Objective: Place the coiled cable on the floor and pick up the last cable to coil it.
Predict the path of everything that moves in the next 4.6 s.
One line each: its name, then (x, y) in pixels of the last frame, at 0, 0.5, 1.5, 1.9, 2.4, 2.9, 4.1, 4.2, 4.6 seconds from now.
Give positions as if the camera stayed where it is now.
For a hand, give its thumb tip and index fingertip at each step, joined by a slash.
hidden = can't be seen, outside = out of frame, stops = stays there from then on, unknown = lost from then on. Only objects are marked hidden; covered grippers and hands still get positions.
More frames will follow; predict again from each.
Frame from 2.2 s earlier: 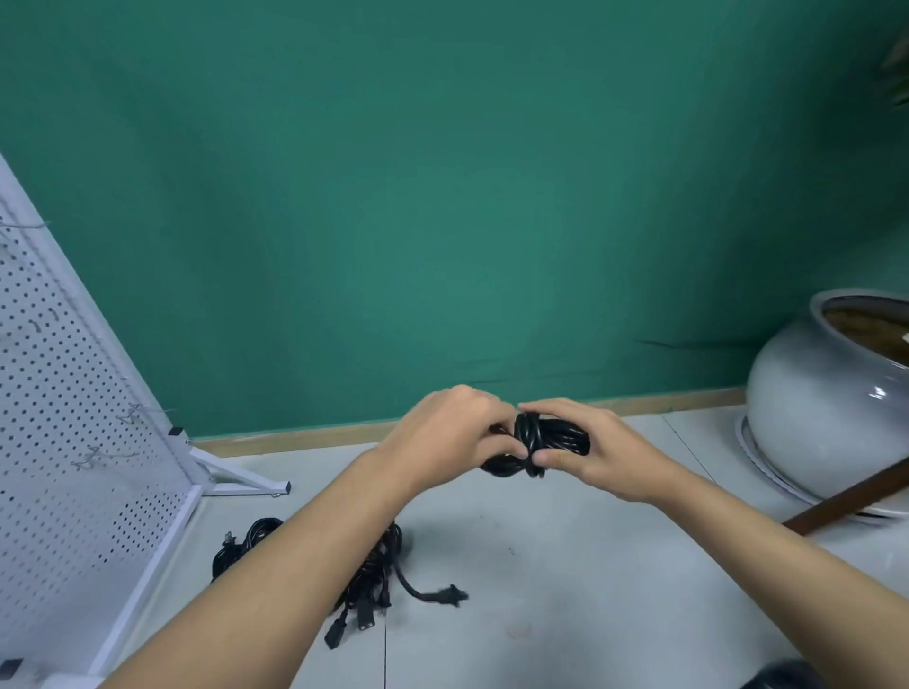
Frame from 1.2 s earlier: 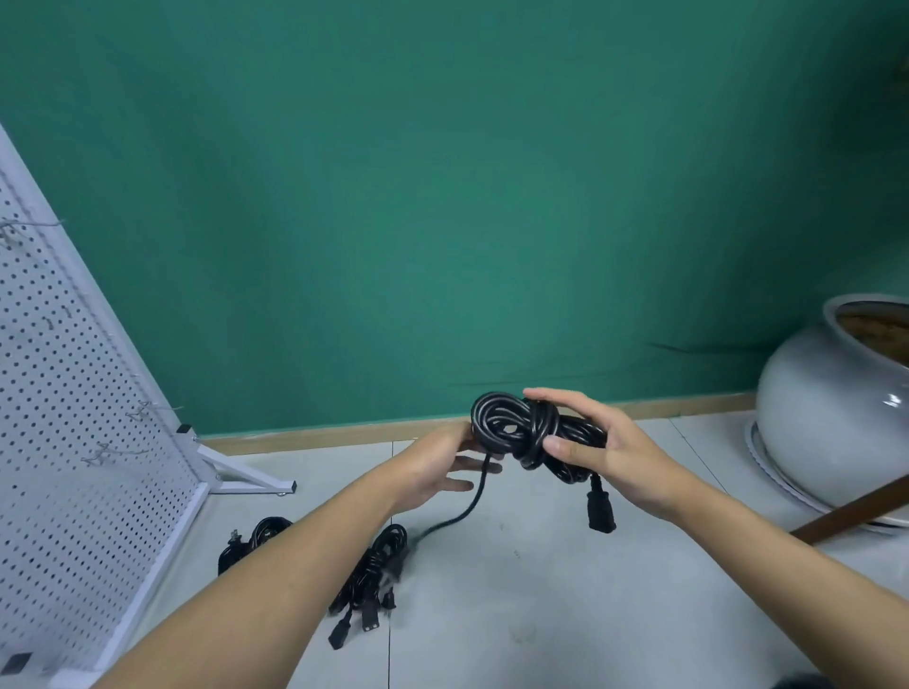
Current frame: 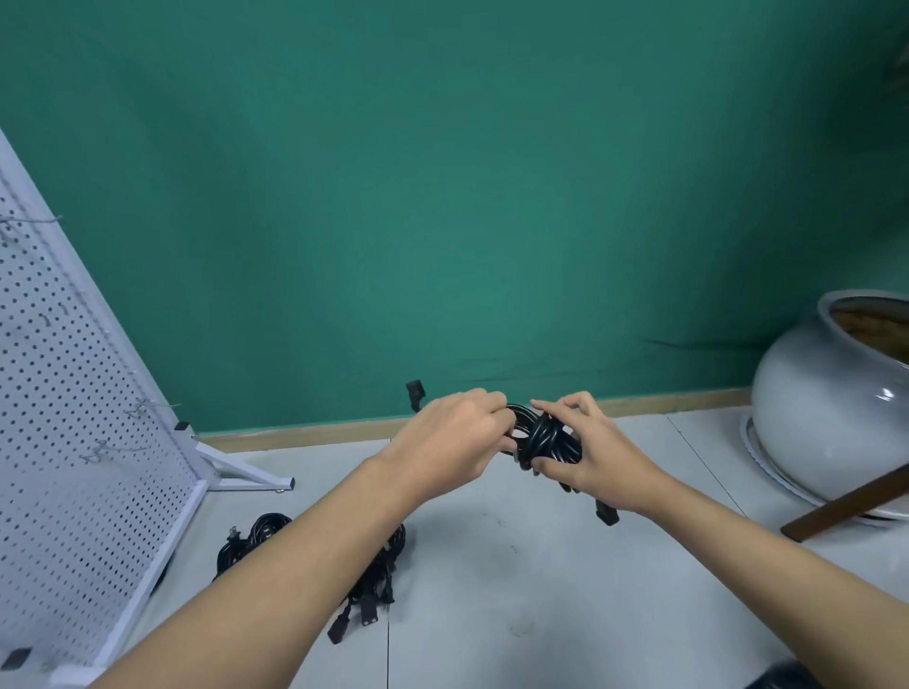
coiled black power cable: (543, 439) (518, 489) (527, 445) (533, 425) (533, 411) (543, 418) (548, 441) (549, 446) (563, 425)
left hand: (513, 436)/(492, 434) (519, 466)/(498, 433) (475, 447)/(485, 453) (501, 439)/(512, 422) (508, 418)/(517, 401) (511, 404)/(510, 398) (515, 410)/(517, 424) (517, 415)/(515, 432) (544, 422)/(537, 439)
right hand: (536, 463)/(529, 402) (531, 521)/(504, 468) (524, 468)/(512, 402) (535, 435)/(532, 375) (540, 422)/(534, 382) (527, 432)/(536, 380) (513, 472)/(551, 397) (516, 478)/(548, 392) (551, 455)/(552, 418)

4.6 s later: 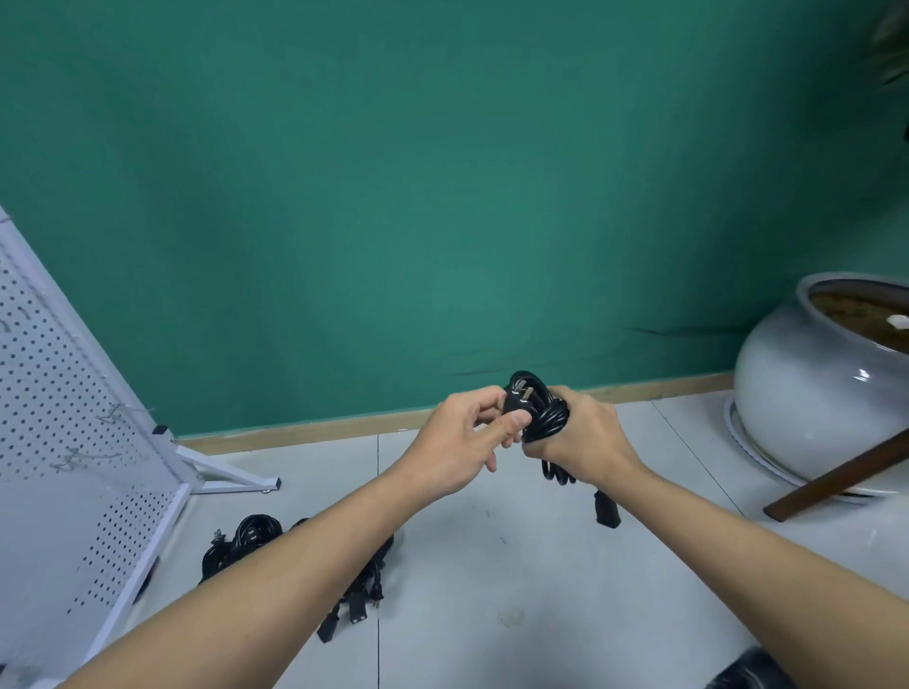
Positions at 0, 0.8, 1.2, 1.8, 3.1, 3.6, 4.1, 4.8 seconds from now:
coiled black power cable: (543, 418) (528, 405) (529, 425) (526, 441) (527, 433) (512, 448) (499, 445) (497, 456)
left hand: (523, 415)/(516, 433) (500, 399)/(510, 407) (510, 403)/(524, 394) (504, 413)/(514, 405) (504, 397)/(481, 402) (499, 412)/(478, 419) (483, 414)/(476, 415) (479, 418)/(480, 420)
right hand: (532, 448)/(533, 410) (497, 436)/(519, 394) (534, 378)/(512, 396) (522, 385)/(501, 408) (519, 384)/(498, 404) (519, 411)/(503, 425) (509, 417)/(508, 435) (490, 431)/(482, 415)

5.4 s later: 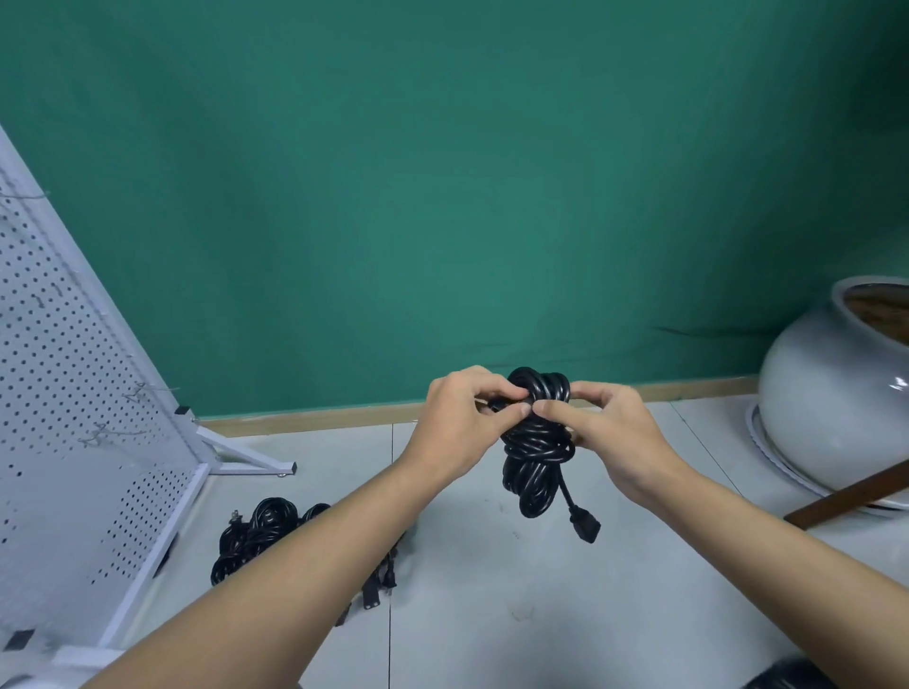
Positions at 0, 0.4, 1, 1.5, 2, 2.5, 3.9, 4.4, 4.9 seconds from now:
coiled black power cable: (537, 439) (528, 440) (531, 452) (511, 456) (519, 462) (499, 458) (455, 434) (397, 436) (384, 423)
left hand: (527, 407)/(526, 397) (518, 403)/(516, 395) (517, 415)/(516, 410) (496, 418)/(485, 416) (533, 415)/(512, 423) (509, 407)/(485, 430) (455, 383)/(454, 390) (401, 380)/(393, 392) (362, 383)/(362, 396)
right hand: (535, 408)/(533, 402) (530, 407)/(523, 400) (528, 418)/(517, 408) (528, 428)/(524, 414) (531, 432)/(537, 420) (517, 424)/(530, 408) (479, 420)/(487, 429) (431, 418)/(429, 419) (378, 452)/(394, 401)

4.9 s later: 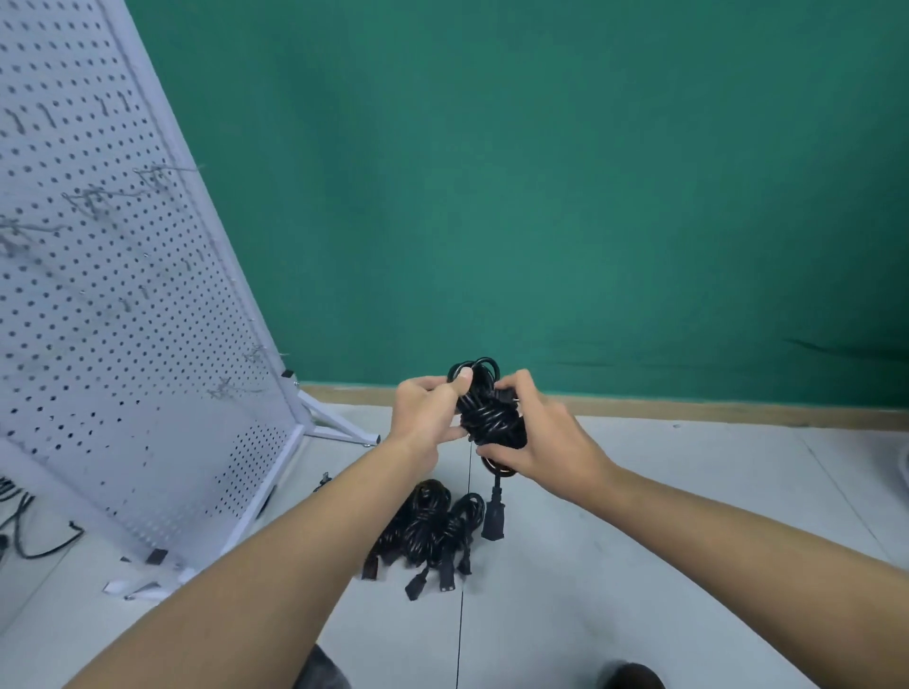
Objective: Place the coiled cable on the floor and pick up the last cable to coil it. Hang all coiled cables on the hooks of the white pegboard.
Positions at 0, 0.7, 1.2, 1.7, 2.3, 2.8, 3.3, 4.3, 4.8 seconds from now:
coiled black power cable: (490, 418) (382, 400) (329, 370) (298, 363) (289, 374) stops
coiled black power cable: (355, 490) (355, 490) (355, 490) (355, 490) (355, 490) (355, 490) (355, 490) (324, 447) (275, 399)
left hand: (466, 371)/(462, 385) (338, 384)/(321, 377) (255, 393)/(251, 352) (255, 379)/(258, 345) (250, 371)/(256, 347) (259, 377)/(258, 344) (335, 428)/(344, 424) (326, 452)/(312, 425) (205, 412)/(223, 369)
right hand: (480, 446)/(500, 396) (370, 425)/(389, 383) (316, 386)/(332, 353) (287, 379)/(302, 349) (276, 387)/(291, 359) (284, 385)/(294, 372) (375, 457)/(375, 443) (314, 484)/(334, 448) (264, 434)/(286, 394)

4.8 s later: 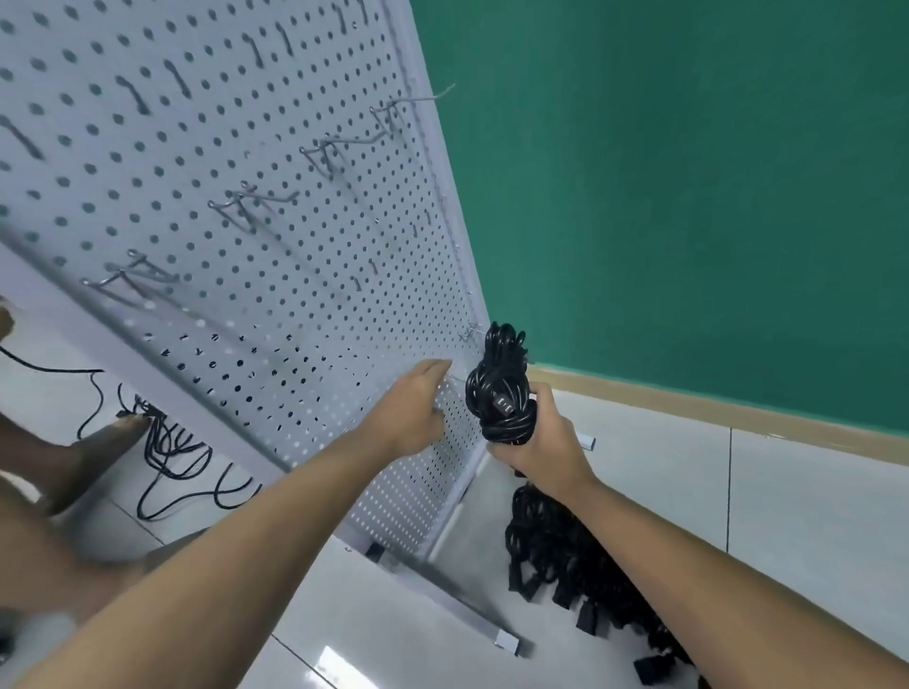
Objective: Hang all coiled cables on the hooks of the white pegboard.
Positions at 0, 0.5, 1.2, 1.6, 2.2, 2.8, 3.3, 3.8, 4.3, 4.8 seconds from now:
coiled black power cable: (501, 402) (473, 389) (466, 397) stops
coiled black power cable: (676, 577) (676, 577) (676, 577) (674, 579) (639, 565) (602, 484) (481, 399) (506, 157) (475, 129) (467, 138)
left hand: (428, 408)/(445, 357) (419, 407)/(444, 369) (544, 482)/(564, 440) (660, 610)/(664, 543) (621, 577)/(628, 521) (522, 501)/(536, 439) (378, 437)/(425, 378) (405, 53)/outside (370, 117)/(398, 82) (368, 111)/(399, 100)
right hand: (488, 444)/(513, 396) (462, 433)/(482, 380) (625, 514)/(631, 476) (717, 613)/(764, 582) (630, 598)/(667, 562) (586, 531)/(614, 460) (434, 442)/(488, 375) (462, 142)/(509, 89) (440, 104)/(466, 64) (422, 116)/(451, 75)

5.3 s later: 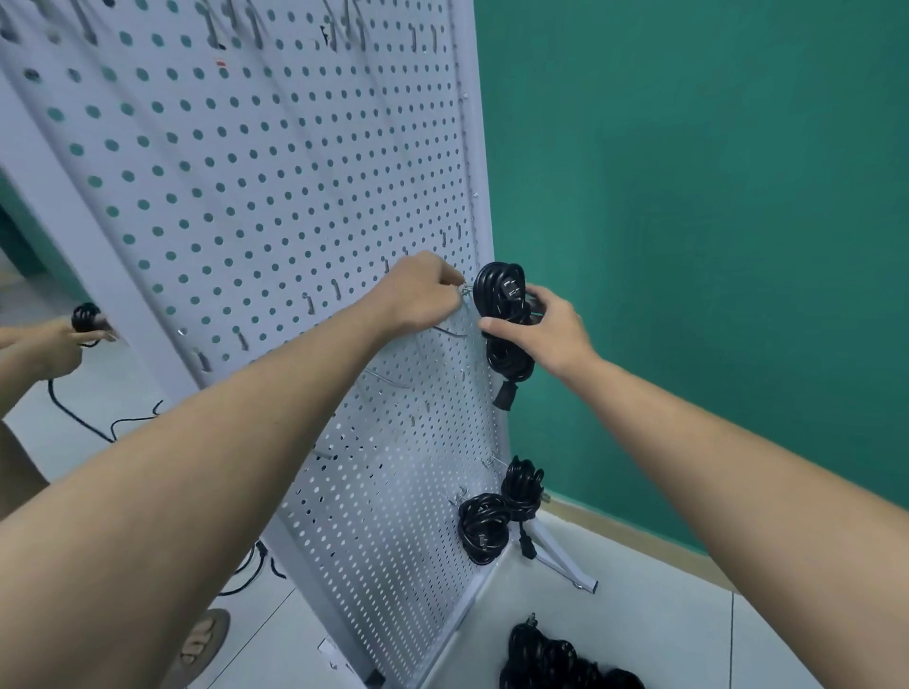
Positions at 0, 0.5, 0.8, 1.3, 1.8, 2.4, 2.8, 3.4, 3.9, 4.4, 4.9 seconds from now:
coiled black power cable: (504, 318) (485, 323) stops
coiled black power cable: outside outside outside outside outside (647, 496) (513, 379) (487, 349) (456, 370) (450, 374) (450, 374)
left hand: (439, 300)/(460, 279) (582, 414)/(589, 368) (637, 627)/(645, 579) outside/(651, 668) (654, 647)/(661, 605) (588, 468)/(598, 409) (423, 343)/(444, 291) (396, 346)/(426, 314) (404, 347)/(436, 321) (429, 338)/(450, 283) (593, 534)/(624, 492)
right hand: (481, 324)/(517, 286) (573, 467)/(605, 414) (664, 669)/(697, 620) outside outside (602, 511)/(649, 457) (486, 405)/(522, 349) (464, 367)/(493, 317) (432, 394)/(451, 355) (474, 412)/(502, 354) (643, 587)/(663, 543)

